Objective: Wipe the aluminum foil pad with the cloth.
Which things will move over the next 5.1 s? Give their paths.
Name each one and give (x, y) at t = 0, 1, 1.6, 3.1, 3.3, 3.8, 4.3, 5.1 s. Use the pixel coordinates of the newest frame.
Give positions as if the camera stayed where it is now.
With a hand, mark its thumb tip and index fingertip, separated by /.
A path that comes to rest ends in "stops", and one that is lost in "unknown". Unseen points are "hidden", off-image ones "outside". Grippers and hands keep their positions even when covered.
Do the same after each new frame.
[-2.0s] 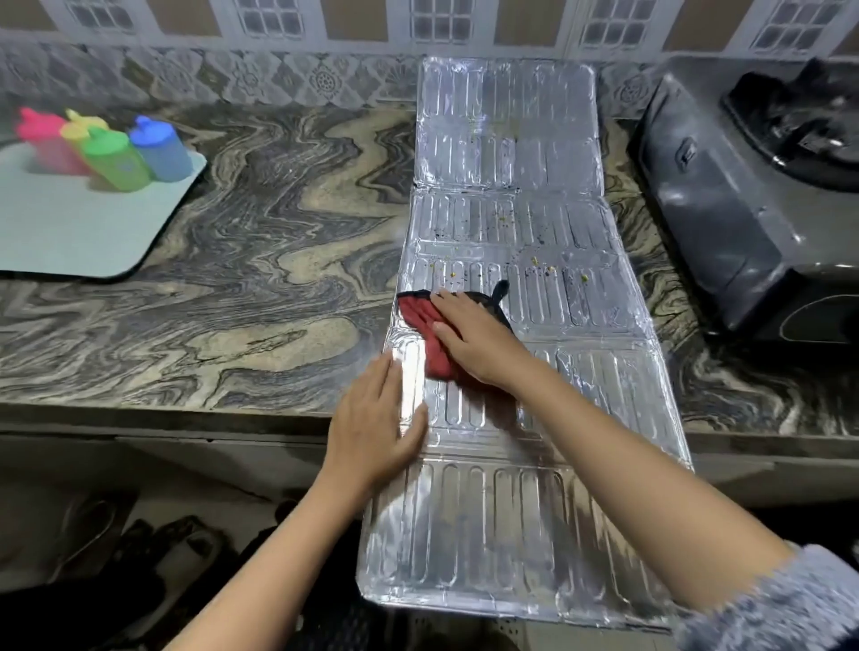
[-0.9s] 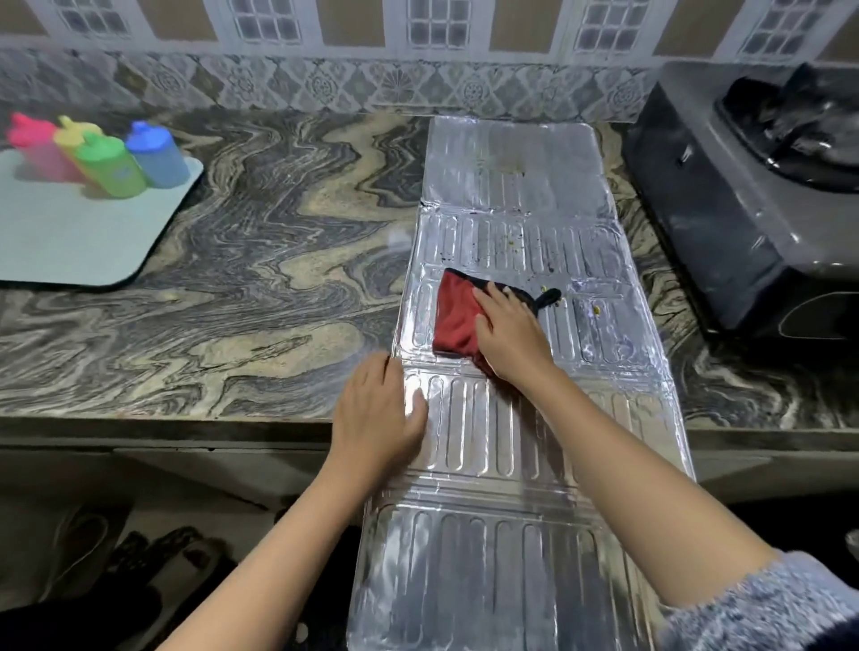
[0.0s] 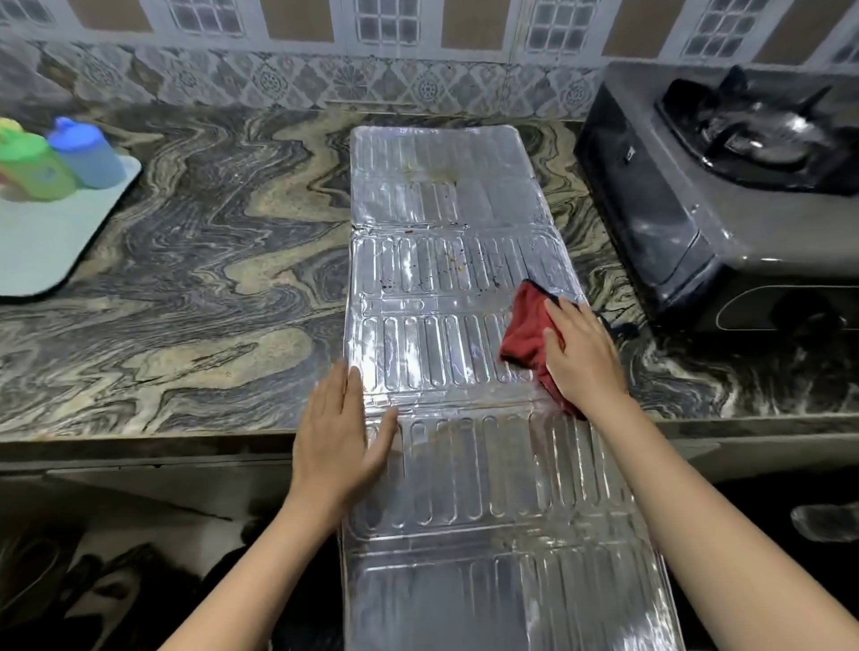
red and black cloth: (540, 341) (456, 324) (405, 315) (501, 275) (472, 275) (407, 270) (431, 259) (503, 262)
folding aluminum foil pad: (476, 383) (478, 372) (474, 359) (478, 320) (481, 321) (482, 312) (484, 309) (472, 319)
left hand: (395, 409)/(354, 370) (406, 385)/(353, 332) (401, 406)/(349, 345) (409, 319)/(369, 276) (409, 317)/(368, 276) (407, 316)/(360, 275) (407, 315)/(355, 276) (406, 241)/(371, 211)
right hand: (548, 326)/(550, 298) (428, 308)/(430, 280) (392, 293)/(390, 267) (472, 258)/(479, 235) (443, 261)/(448, 234) (375, 260)/(372, 233) (411, 238)/(413, 218) (485, 240)/(489, 219)

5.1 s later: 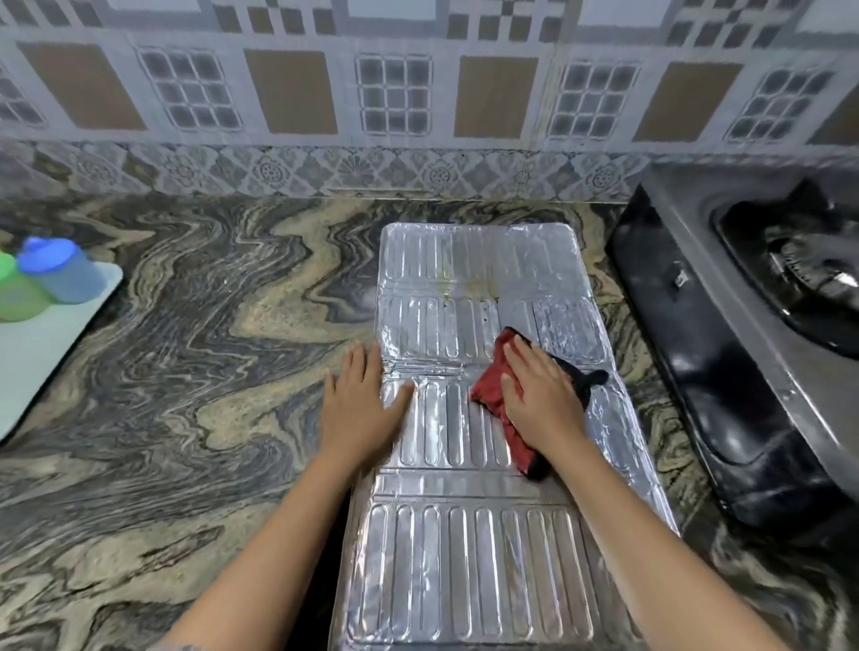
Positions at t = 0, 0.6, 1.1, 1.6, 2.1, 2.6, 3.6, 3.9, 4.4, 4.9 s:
red and black cloth: (526, 396) (546, 343) (463, 344) (416, 323) (541, 312) (488, 297) (506, 265) (543, 274) (536, 297) (572, 250)
folding aluminum foil pad: (490, 477) (493, 478) (500, 478) (505, 479) (496, 477) (498, 471) (492, 480) (491, 484) (494, 483) (515, 455)
left hand: (411, 377)/(371, 336) (407, 381)/(370, 335) (408, 380)/(370, 336) (408, 381)/(368, 335) (408, 379)/(367, 332) (409, 378)/(367, 331) (410, 380)/(367, 332) (411, 380)/(370, 330) (412, 381)/(369, 332) (421, 354)/(370, 297)
right hand: (505, 371)/(509, 340) (529, 318)/(536, 294) (433, 325)/(432, 296) (392, 304)/(391, 278) (530, 290)/(540, 270) (459, 280)/(458, 259) (488, 246)/(493, 230) (536, 251)/(551, 236) (516, 273)/(538, 253) (531, 216)/(530, 220)

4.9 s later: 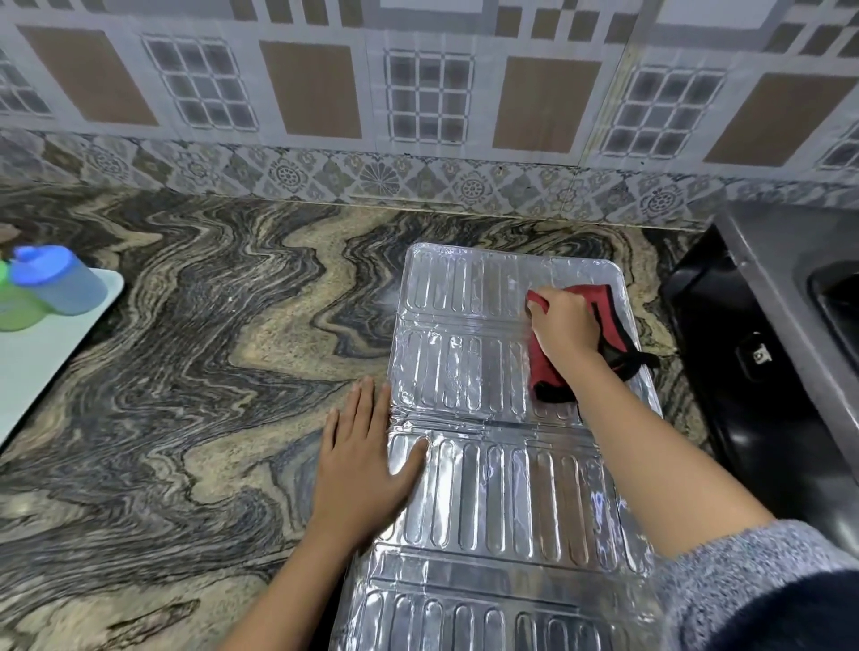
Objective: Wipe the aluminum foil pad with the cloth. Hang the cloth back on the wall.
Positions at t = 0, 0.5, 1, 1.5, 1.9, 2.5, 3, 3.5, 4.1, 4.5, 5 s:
red and black cloth: (577, 340) (494, 373) (474, 393) (594, 550) (696, 564) outside outside outside outside outside outside
folding aluminum foil pad: (513, 553) (489, 555) (504, 561) stops
left hand: (422, 441)/(377, 380) (404, 444)/(382, 416) (463, 422)/(444, 376) (571, 558)/(569, 515) (695, 517)/(708, 491) outside outside outside outside outside outside
right hand: (537, 304)/(537, 306) (496, 326)/(489, 320) (476, 295)/(470, 291) (672, 436)/(663, 425) (808, 505)/(783, 448) outside outside outside outside outside outside

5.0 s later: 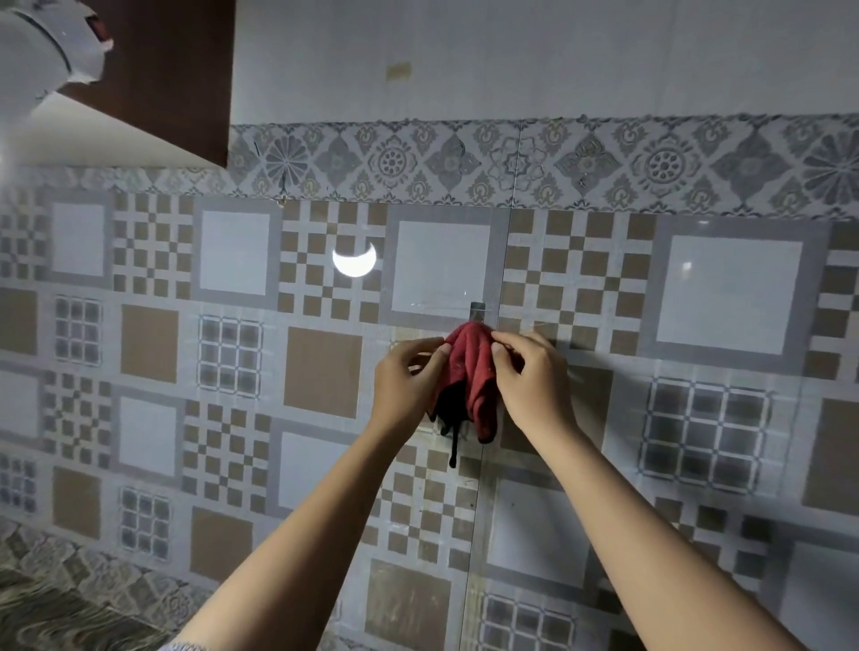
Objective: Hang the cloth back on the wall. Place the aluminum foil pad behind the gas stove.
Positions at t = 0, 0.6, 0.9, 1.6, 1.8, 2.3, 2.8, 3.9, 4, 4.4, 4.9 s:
left hand: (447, 342)/(449, 335) (455, 359)/(455, 348) (451, 341)/(437, 331) outside outside unknown
right hand: (499, 343)/(493, 329) (491, 355)/(496, 337) (496, 344)/(496, 329) outside/(175, 632) outside unknown

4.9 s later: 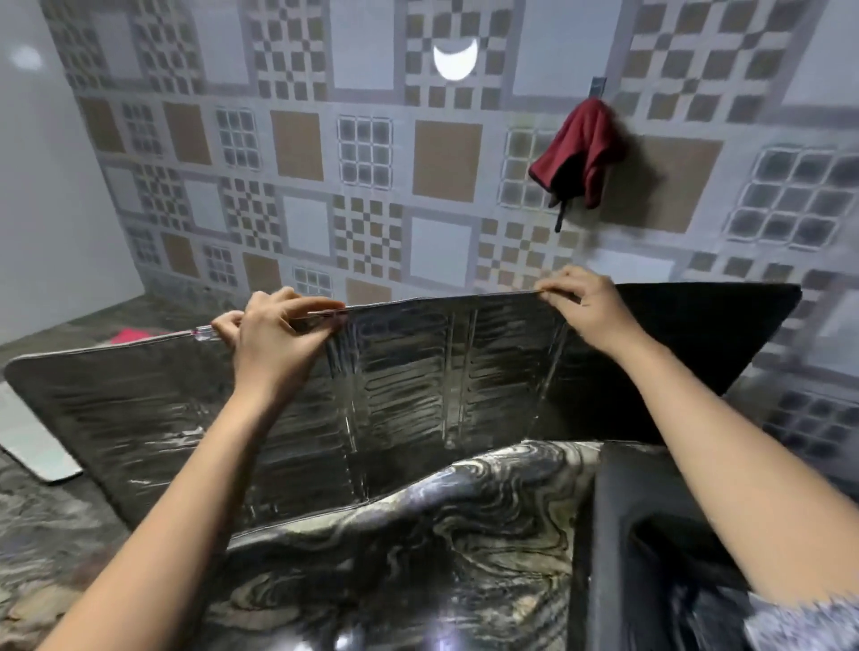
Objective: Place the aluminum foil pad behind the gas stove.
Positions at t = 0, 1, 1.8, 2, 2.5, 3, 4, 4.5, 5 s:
folding aluminum foil pad: (436, 389) (739, 421) (747, 433) (728, 434) (704, 418) (707, 433) (727, 429) (721, 426) (730, 428)
left hand: (346, 311)/(343, 300) (726, 335)/(711, 324) (717, 338)/(701, 332) (649, 344)/(665, 326) (619, 369)/(650, 338) (639, 380)/(642, 356) (668, 369)/(656, 338) (692, 385)/(632, 398) (653, 416)/(661, 425)
right hand: (540, 295)/(530, 284) outside (783, 347)/(740, 337) (760, 344)/(718, 334) (721, 327)/(685, 315) (692, 341)/(650, 324) (698, 334)/(660, 319) stops

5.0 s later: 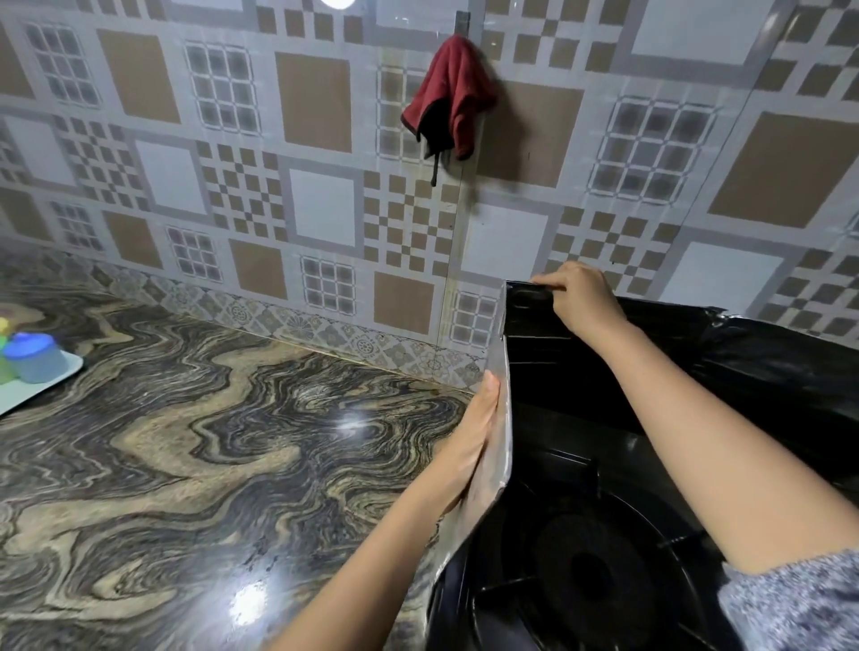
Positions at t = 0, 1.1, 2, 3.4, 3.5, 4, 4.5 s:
folding aluminum foil pad: (597, 373) (597, 375) (634, 363) (636, 370) (637, 370) (648, 372) (650, 371)
left hand: (508, 369)/(525, 376) (518, 364)/(509, 333) (564, 306)/(549, 273) (674, 300)/(691, 300) (674, 300)/(692, 301) (683, 300)/(703, 301) (695, 301)/(709, 307)
right hand: (568, 286)/(536, 276) (567, 290)/(534, 279) (615, 290)/(597, 286) (820, 331)/(808, 327) (821, 330)/(808, 327) (834, 327)/(822, 329) (847, 337)/(834, 330)

